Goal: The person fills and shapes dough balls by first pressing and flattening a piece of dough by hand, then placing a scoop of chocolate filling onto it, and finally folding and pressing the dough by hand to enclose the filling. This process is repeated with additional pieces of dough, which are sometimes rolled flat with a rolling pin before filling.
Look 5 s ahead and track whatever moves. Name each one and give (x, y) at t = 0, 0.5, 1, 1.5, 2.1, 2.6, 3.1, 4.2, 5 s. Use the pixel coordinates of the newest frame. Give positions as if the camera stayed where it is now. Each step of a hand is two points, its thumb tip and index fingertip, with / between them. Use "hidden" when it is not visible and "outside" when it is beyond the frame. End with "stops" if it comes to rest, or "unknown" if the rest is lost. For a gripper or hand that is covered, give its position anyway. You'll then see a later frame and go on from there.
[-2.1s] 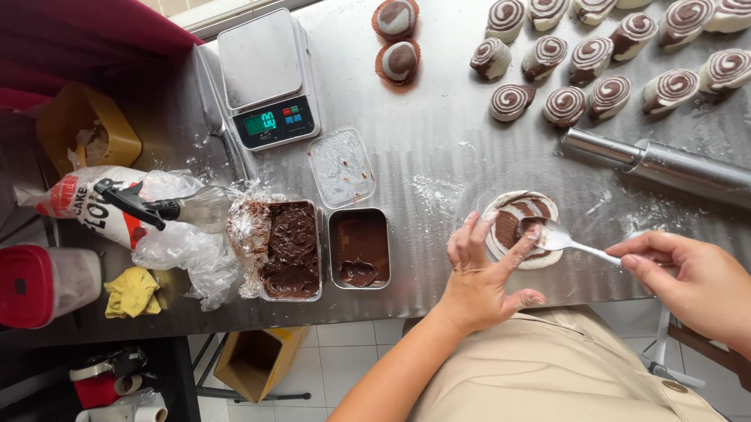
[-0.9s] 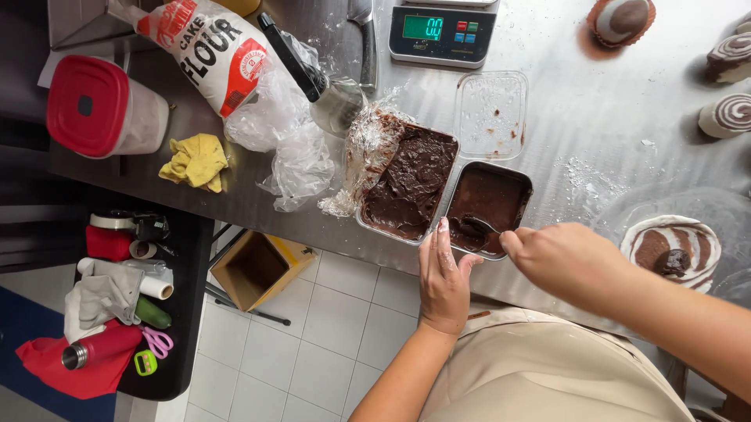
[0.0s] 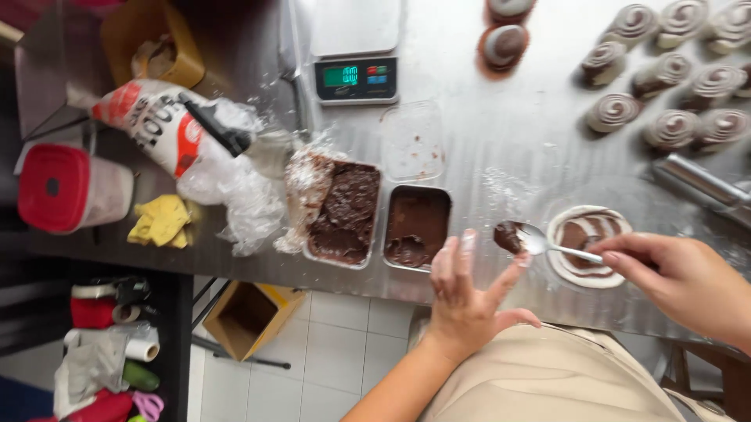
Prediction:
metal spoon: (559, 249) (650, 303) (648, 296) (649, 272) (658, 270) (656, 269) (654, 259) (356, 215) (352, 213)
left hand: (540, 314)/(518, 253) (624, 332)/(642, 279) (598, 306)/(620, 258) (598, 309)/(610, 256) (597, 311)/(603, 257) (606, 314)/(597, 252) (611, 315)/(605, 252) (404, 298)/(395, 290) (567, 238)/(552, 200)
right hand: (605, 259)/(596, 253) (709, 326)/(691, 323) (708, 313)/(698, 310) (712, 293)/(703, 285) (720, 294)/(708, 282) (717, 292)/(706, 282) (723, 288)/(715, 275) (380, 216)/(372, 196) (631, 225)/(639, 217)

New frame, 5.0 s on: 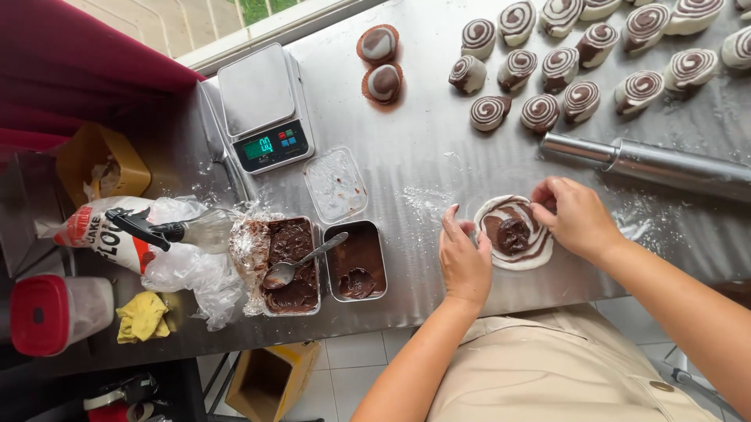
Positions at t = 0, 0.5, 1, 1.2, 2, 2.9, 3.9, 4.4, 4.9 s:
swirled dough piece with chocolate filling: (513, 232) (521, 245) (522, 249) (519, 248) (518, 250) (509, 257) (513, 259) (510, 255) (509, 248)
left hand: (481, 234)/(457, 205) (499, 234)/(492, 206) (507, 242)/(502, 227) (503, 249)/(485, 224) (496, 241)/(471, 220) (489, 257)/(457, 239) (491, 258)/(463, 246) (517, 275)/(472, 260) (485, 256)/(451, 252)
right hand: (532, 209)/(538, 200) (548, 232)/(546, 223) (529, 245)/(519, 229) (532, 239)/(522, 226) (511, 241)/(498, 225) (502, 248)/(488, 242) (502, 255)/(486, 251) (507, 252)/(495, 243) (508, 238)/(498, 227)

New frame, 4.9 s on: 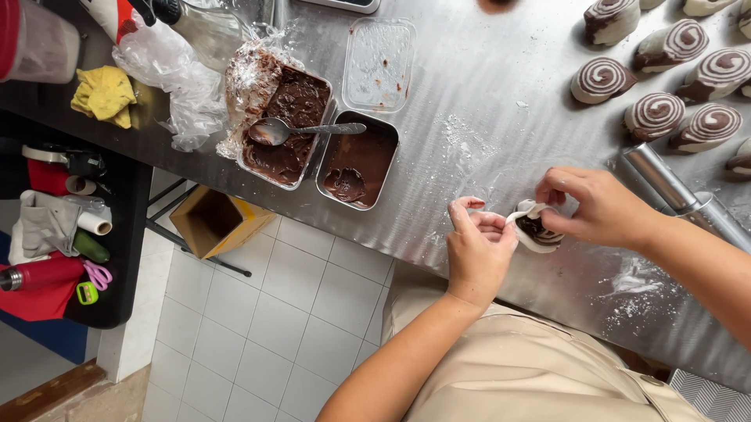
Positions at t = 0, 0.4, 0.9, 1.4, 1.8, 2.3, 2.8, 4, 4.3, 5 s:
swirled dough piece with chocolate filling: (537, 226) (540, 230) (532, 223) (521, 217) (524, 214) (526, 213) (525, 210) (520, 205) stops
left hand: (513, 223)/(480, 201) (524, 227)/(497, 198) (536, 239)/(492, 216) (502, 219)/(492, 197) (513, 209)/(491, 187) (518, 213)/(488, 180) (509, 216)/(472, 183) (510, 220)/(471, 196) (499, 208)/(465, 186) (515, 220)/(489, 187)
right hand: (546, 216)/(544, 200) (545, 222)/(515, 213) (535, 219)/(517, 210) (544, 219)/(545, 206) (541, 223)/(532, 209) (535, 214)/(527, 199) (541, 213)/(544, 204) (537, 213)/(534, 203) (534, 217)/(524, 209) (537, 209)/(524, 197)

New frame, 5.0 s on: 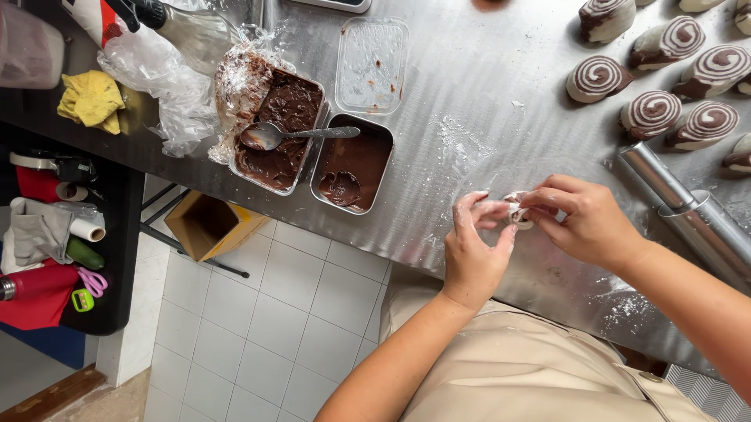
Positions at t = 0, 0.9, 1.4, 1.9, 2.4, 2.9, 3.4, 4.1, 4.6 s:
swirled dough piece with chocolate filling: (519, 210) (517, 210) (521, 209) (517, 209) (520, 208) (525, 211) (539, 230) (565, 246) (576, 255)
left hand: (513, 226)/(486, 192) (503, 217)/(464, 197) (515, 206)/(484, 170) (507, 217)/(482, 185) (490, 210)/(466, 177) (480, 203)/(476, 190) (507, 184)/(530, 184) (538, 194)/(561, 184) (541, 203)/(567, 191)
right hand: (536, 213)/(522, 202) (525, 219)/(533, 211) (531, 216)/(529, 209) (531, 217)/(517, 205) (541, 220)/(525, 204) (538, 227)/(530, 217) (567, 268)/(562, 256) (596, 275)/(585, 244) (602, 302)/(580, 239)

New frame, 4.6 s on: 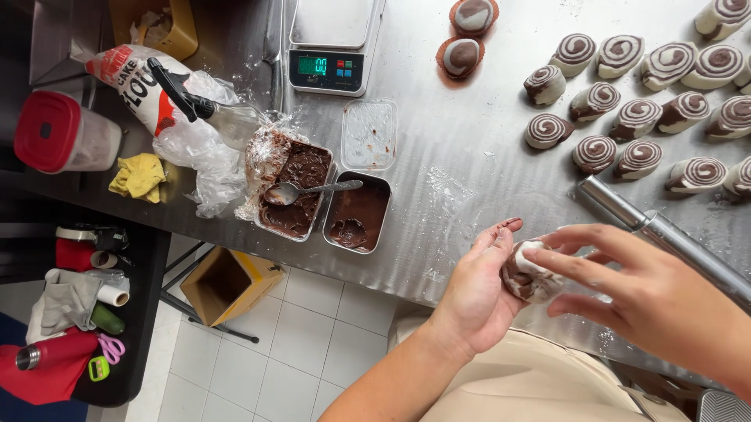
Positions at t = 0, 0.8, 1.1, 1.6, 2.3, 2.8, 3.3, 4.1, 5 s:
swirled dough piece with chocolate filling: (532, 271) (527, 262) (532, 256) (527, 258) (534, 276) (534, 268) (536, 277) (538, 257) (545, 270)
left hand: (499, 231)/(521, 221) (491, 229)/(514, 217) (504, 234)/(508, 204) (495, 233)/(505, 210) (504, 231)/(524, 221) (499, 232)/(521, 217) (509, 239)/(527, 225) (510, 238)/(507, 200) (520, 226)/(521, 187)
right hand: (556, 308)/(527, 254) (561, 278)/(541, 237) (543, 283)/(552, 247) (548, 288)/(547, 250) (566, 304)/(553, 276) (563, 306)/(538, 255) (559, 308)/(553, 275) (548, 277)/(554, 252) (547, 306)/(551, 254)

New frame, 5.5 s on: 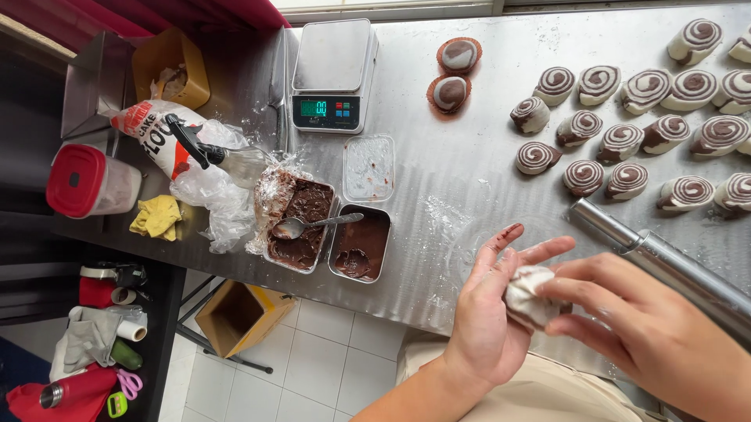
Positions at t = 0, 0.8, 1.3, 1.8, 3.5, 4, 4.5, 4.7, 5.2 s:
swirled dough piece with chocolate filling: (535, 297) (531, 299) (523, 302) (526, 311) (475, 253) (506, 247) (498, 248) (499, 250) (540, 264)
left hand: (504, 250)/(520, 228) (496, 247)/(517, 233) (495, 245)/(524, 241) (493, 244)/(526, 238) (487, 241)/(473, 212) (533, 265)/(513, 216) (510, 284)/(507, 207) (504, 275)/(519, 211) (543, 268)/(498, 214)
right hand: (553, 330)/(543, 290) (553, 333)/(543, 296) (565, 337)/(538, 303) (558, 341)/(524, 301) outside unknown

